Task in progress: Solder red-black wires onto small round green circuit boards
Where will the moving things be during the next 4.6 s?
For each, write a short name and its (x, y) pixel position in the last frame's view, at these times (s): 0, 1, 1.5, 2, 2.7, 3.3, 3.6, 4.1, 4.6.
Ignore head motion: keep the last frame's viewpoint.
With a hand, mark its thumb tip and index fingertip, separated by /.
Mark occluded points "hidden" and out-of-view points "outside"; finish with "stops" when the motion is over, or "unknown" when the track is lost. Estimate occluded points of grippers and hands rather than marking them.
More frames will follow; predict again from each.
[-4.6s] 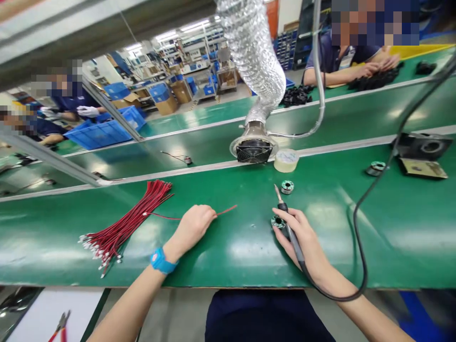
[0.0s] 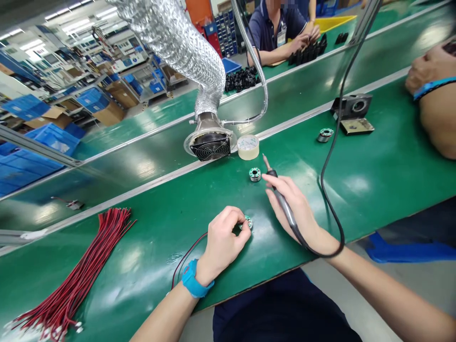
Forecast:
grey soldering iron: (284, 204) (326, 146) hidden hidden (272, 233) (266, 236) (265, 237) (322, 253) (323, 253)
round green circuit board: (247, 223) (155, 179) (146, 165) (135, 176) stops
round green circuit board: (325, 136) hidden hidden hidden (247, 230) (240, 230) (240, 231) (245, 228) (248, 226)
red-black wire with white plug: (199, 239) (138, 215) (124, 182) (112, 189) stops
red-black wire with white plug: hidden hidden hidden hidden (164, 243) (188, 239) (192, 238) (200, 234) (203, 232)
left hand: (245, 222)/(245, 227) (189, 177)/(185, 173) (182, 167)/(179, 158) (129, 227)/(133, 229) (219, 208)/(224, 207) (241, 217)/(240, 220) (243, 221)/(242, 228) (247, 226)/(248, 231) (248, 226)/(247, 231)
right hand: (270, 192)/(262, 176) (315, 145)/(312, 131) unknown

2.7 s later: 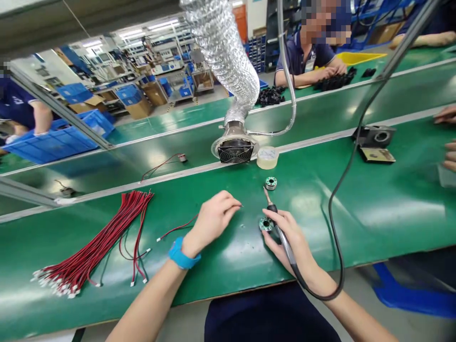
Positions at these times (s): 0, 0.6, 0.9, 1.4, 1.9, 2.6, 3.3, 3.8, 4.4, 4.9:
grey soldering iron: (282, 237) (276, 239) (275, 240) (331, 263) (332, 263) (331, 254) (283, 192) (281, 197) (279, 200) (276, 214)
round green circuit board: (266, 225) (260, 222) (260, 223) (264, 222) (268, 221) (272, 220) (280, 220) (204, 169) (171, 166) (171, 166)
round green circuit board: (271, 183) (271, 183) (271, 183) (271, 183) (271, 183) (271, 183) (270, 182) (269, 188) (267, 192) (263, 206)
red-black wire with white plug: (192, 222) (209, 225) (214, 224) (220, 222) (224, 221) (227, 220) (231, 219) (166, 210) (177, 173) (159, 193)
left hand: (235, 206)/(239, 206) (254, 218)/(252, 221) (256, 222)/(254, 228) (259, 228)/(259, 232) (259, 227)/(258, 232) (259, 227)/(259, 232) (259, 227)/(259, 227) (216, 174)/(211, 172) (174, 178)/(172, 179) (141, 227)/(138, 227)
right hand: (267, 230)/(262, 210) (256, 233)/(257, 210) (254, 233)/(258, 209) (307, 244)/(293, 241) (305, 242)/(291, 239) (308, 238)/(294, 234) (274, 185)/(270, 168) (265, 191)/(265, 177) (265, 195)/(263, 182) (259, 213)/(256, 195)

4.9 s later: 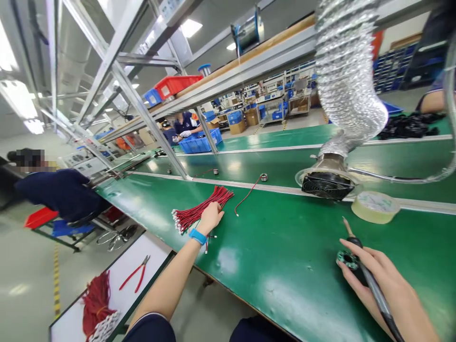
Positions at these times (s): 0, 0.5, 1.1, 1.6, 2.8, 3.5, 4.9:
grey soldering iron: (371, 280) (387, 325) (396, 335) (397, 327) outside outside outside
round green circuit board: (348, 259) (355, 290) (363, 297) (361, 291) (338, 289) stops
red-black wire with white plug: hidden hidden (263, 236) (277, 244) (278, 255) (280, 254) (282, 252)
left hand: (221, 212)/(219, 211) (215, 200)/(215, 202) (301, 259)/(301, 249) (336, 262)/(339, 270) (344, 286)/(338, 290) stops
right hand: (342, 263)/(343, 241) (353, 296)/(353, 271) (361, 301)/(362, 275) (362, 297)/(363, 270) outside outside/(401, 341) outside

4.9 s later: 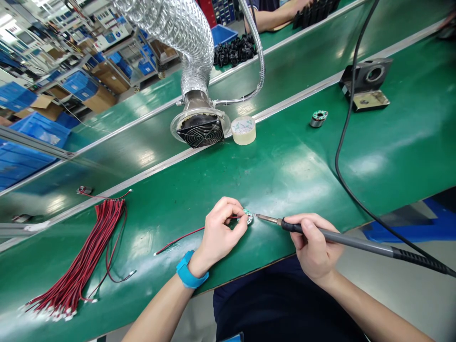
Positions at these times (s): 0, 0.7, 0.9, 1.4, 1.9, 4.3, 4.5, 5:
grey soldering iron: (331, 236) (324, 232) (326, 234) (328, 235) (313, 216) (270, 196) (259, 211) (249, 219)
round green circuit board: (247, 218) (249, 216) (249, 216) (250, 216) (251, 217) (95, 173) stops
round green circuit board: (318, 119) (318, 119) (318, 119) (318, 119) (318, 119) hidden hidden (226, 214)
round green circuit board: hidden hidden hidden hidden (346, 106) hidden (278, 178) (277, 177)
red-black wire with white plug: (197, 230) (200, 226) (201, 226) (203, 226) (191, 231) (93, 190) stops
red-black wire with white plug: hidden hidden hidden hidden hidden (142, 249) (158, 244) (167, 236)
left hand: (247, 216)/(246, 221) (247, 214)/(246, 221) (246, 214)/(246, 220) (246, 215)/(246, 221) (244, 213)/(243, 221) (167, 215)/(170, 217) (193, 212)/(190, 212) (206, 193)/(209, 196)
right hand: (303, 219)/(287, 221) (294, 216)/(278, 220) (294, 217)/(278, 220) (299, 218)/(282, 219) (288, 194)/(277, 185) (257, 194)/(246, 181) (245, 202)/(237, 192) (234, 214)/(224, 196)

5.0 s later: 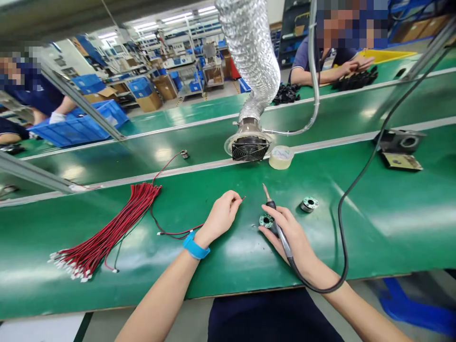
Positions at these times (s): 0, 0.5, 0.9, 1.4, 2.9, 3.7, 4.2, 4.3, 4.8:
grey soldering iron: (281, 234) (282, 236) (285, 239) (343, 267) (342, 258) (345, 261) (313, 217) (315, 224) (312, 220)
round green circuit board: (266, 221) (267, 223) (268, 225) (274, 225) (278, 223) (280, 222) (277, 221) (273, 221) (198, 151)
round green circuit board: (309, 204) (309, 204) (309, 204) (309, 204) (309, 204) (309, 204) (304, 210) (303, 211) (299, 214)
red-black wire with white plug: (197, 228) (220, 225) (231, 221) (242, 218) (246, 215) (247, 214) (240, 213) (230, 216) (211, 196)
left hand: (240, 200)/(241, 204) (260, 219)/(259, 224) (262, 221)/(262, 227) (267, 227)/(266, 232) (267, 226)/(266, 230) (265, 227)/(266, 231) (269, 236)/(269, 226) (264, 235)/(261, 226) (203, 154)/(197, 156)
right hand: (265, 226)/(262, 207) (260, 232)/(265, 207) (263, 231)/(270, 207) (317, 244)/(301, 244) (315, 236)/(298, 237) (314, 234)/(302, 228) (306, 208)/(300, 190) (303, 212)/(299, 194) (295, 220)/(300, 196)

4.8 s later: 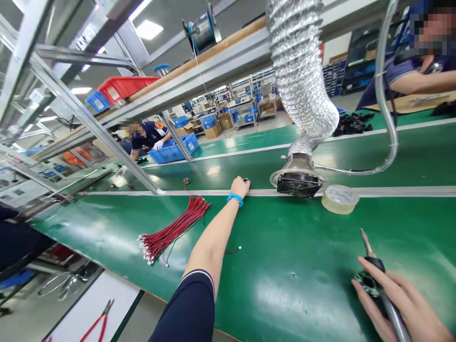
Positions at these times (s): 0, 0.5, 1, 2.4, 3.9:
grey soldering iron: (388, 299) (382, 295) (384, 318) (363, 326) outside
round green circuit board: (247, 181) (239, 189) stops
round green circuit board: (366, 282) (364, 283) (355, 283) (328, 290) (331, 291)
red-black wire with white plug: (255, 226) (243, 208) stops
red-black wire with white plug: (228, 252) (217, 246) (216, 252) (266, 277) (271, 279)
left hand: (250, 180)/(244, 181) (209, 215)/(205, 218) (231, 246)/(236, 243) (325, 282)/(319, 287) (329, 285)/(328, 293)
right hand: (359, 288)/(367, 257) (358, 287)/(362, 260) (350, 289)/(352, 261) (320, 297)/(334, 268) (427, 324)/(392, 317)

